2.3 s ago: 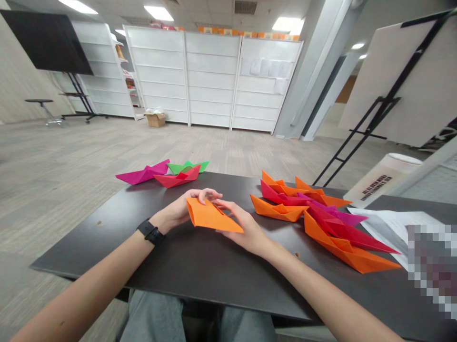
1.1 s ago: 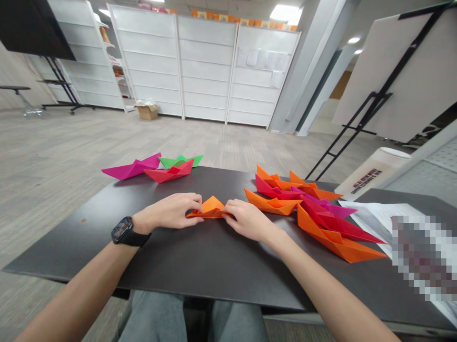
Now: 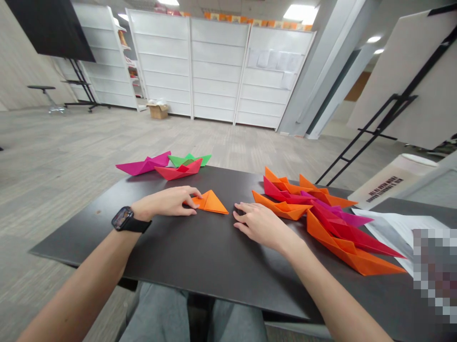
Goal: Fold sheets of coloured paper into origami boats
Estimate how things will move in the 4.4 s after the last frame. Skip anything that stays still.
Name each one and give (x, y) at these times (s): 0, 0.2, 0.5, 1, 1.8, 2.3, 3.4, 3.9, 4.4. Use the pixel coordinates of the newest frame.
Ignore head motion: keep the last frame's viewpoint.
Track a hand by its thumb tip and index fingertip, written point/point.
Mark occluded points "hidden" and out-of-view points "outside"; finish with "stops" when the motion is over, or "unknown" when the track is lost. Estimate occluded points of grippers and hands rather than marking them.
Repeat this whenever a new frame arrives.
orange origami paper boat: (211, 203) (217, 205) (215, 205) (221, 208) (225, 203) (224, 209) (220, 212) (220, 217) (221, 222)
left hand: (196, 214)/(199, 216) (201, 218)/(205, 219) (195, 215)/(197, 217) (208, 206)/(211, 204) (226, 207)/(220, 206) (212, 204)/(215, 205) (203, 234)/(220, 224) (200, 244)/(221, 234) (212, 219)/(216, 207)
right hand: (235, 223)/(234, 218) (229, 219)/(222, 207) (226, 225)/(219, 222) (230, 218)/(227, 216) (232, 211)/(227, 194) (238, 208)/(233, 208) (237, 226)/(224, 229) (231, 234)/(229, 240) unknown

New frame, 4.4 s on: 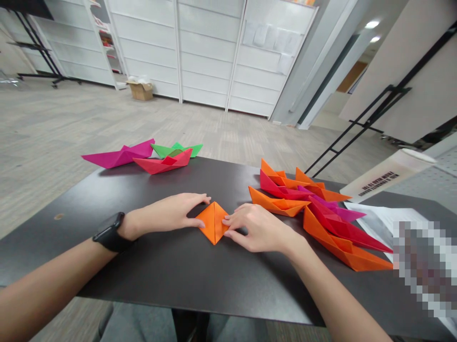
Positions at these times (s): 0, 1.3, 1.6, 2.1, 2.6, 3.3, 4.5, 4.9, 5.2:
orange origami paper boat: (214, 222) (212, 221) (211, 222) (207, 224) (206, 225) (246, 231) (247, 224) (249, 208) (245, 200)
left hand: (204, 219)/(209, 205) (208, 215)/(208, 198) (207, 215)/(207, 195) (208, 210)/(207, 197) (209, 211)/(208, 201) (242, 213)/(238, 212) (238, 216)/(234, 209) (231, 200)/(220, 193) (226, 195)/(220, 185)

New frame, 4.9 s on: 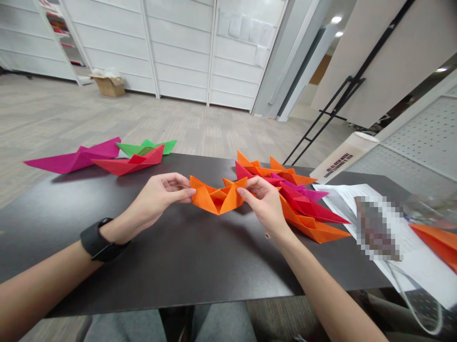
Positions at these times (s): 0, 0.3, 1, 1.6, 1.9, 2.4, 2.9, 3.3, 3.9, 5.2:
orange origami paper boat: (218, 199) (213, 192) (214, 193) (212, 191) (213, 189) (218, 191) (216, 185) (214, 182) (231, 204) (258, 220)
left hand: (198, 192)/(189, 188) (193, 189)/(189, 180) (197, 193)/(186, 188) (202, 197)/(201, 189) (202, 194)/(201, 187) (204, 194)/(202, 188) (196, 183)/(197, 191) (185, 177)/(185, 190) (206, 206)/(203, 182) (231, 211)/(235, 194)
right hand: (237, 188)/(245, 190) (233, 191)/(235, 187) (231, 195)/(234, 192) (230, 196)/(232, 193) (220, 202)/(219, 196) (223, 196)/(222, 192) (240, 183)/(233, 188) (247, 180)/(243, 187) (252, 210)/(262, 183) (260, 236)/(258, 218)

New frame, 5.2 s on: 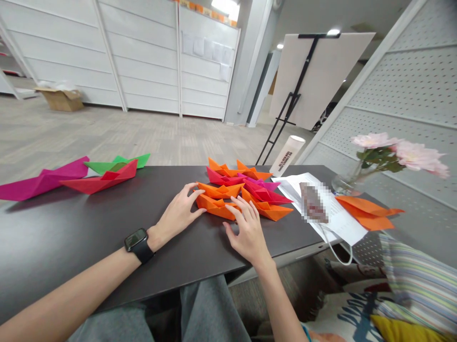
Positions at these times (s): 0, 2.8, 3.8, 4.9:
orange origami paper boat: (220, 206) (232, 212) stops
red origami paper boat: (102, 181) (149, 183) (149, 207) (126, 205)
left hand: (205, 207)/(207, 192) (138, 177)/(132, 181) (136, 198)/(129, 204) (134, 200)/(136, 200)
right hand: (229, 222)/(225, 207) (158, 178)/(161, 179) (166, 180)/(165, 178) (170, 183)/(171, 181)

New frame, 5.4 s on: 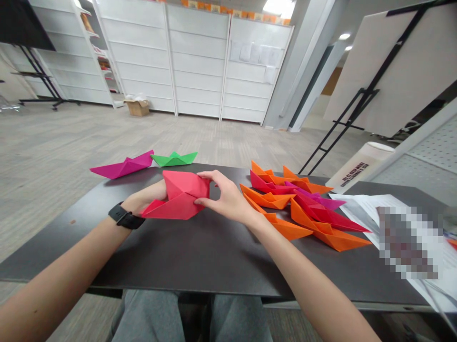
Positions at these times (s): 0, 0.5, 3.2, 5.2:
red origami paper boat: (181, 197) (203, 179) (197, 174) (198, 174)
right hand: (195, 203)/(197, 176) (209, 179)/(212, 176) (217, 176)/(220, 171) (248, 156)/(250, 150)

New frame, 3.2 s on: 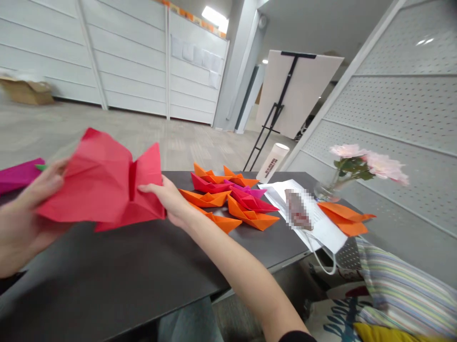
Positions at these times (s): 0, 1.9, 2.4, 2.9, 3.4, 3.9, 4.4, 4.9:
red origami paper boat: (107, 185) (109, 186) (59, 301) (76, 336) (90, 314) (82, 326) (89, 284) (88, 276)
left hand: (81, 178)/(77, 161) outside outside outside outside/(30, 327) outside (4, 335)/outside outside/(85, 311)
right hand: (136, 185)/(145, 178) (176, 159)/(179, 152) (145, 212)/(125, 199) (134, 301)/(118, 276) (186, 309)/(137, 295) (162, 330)/(140, 301) (158, 269)/(160, 237) (94, 331)/(87, 290)

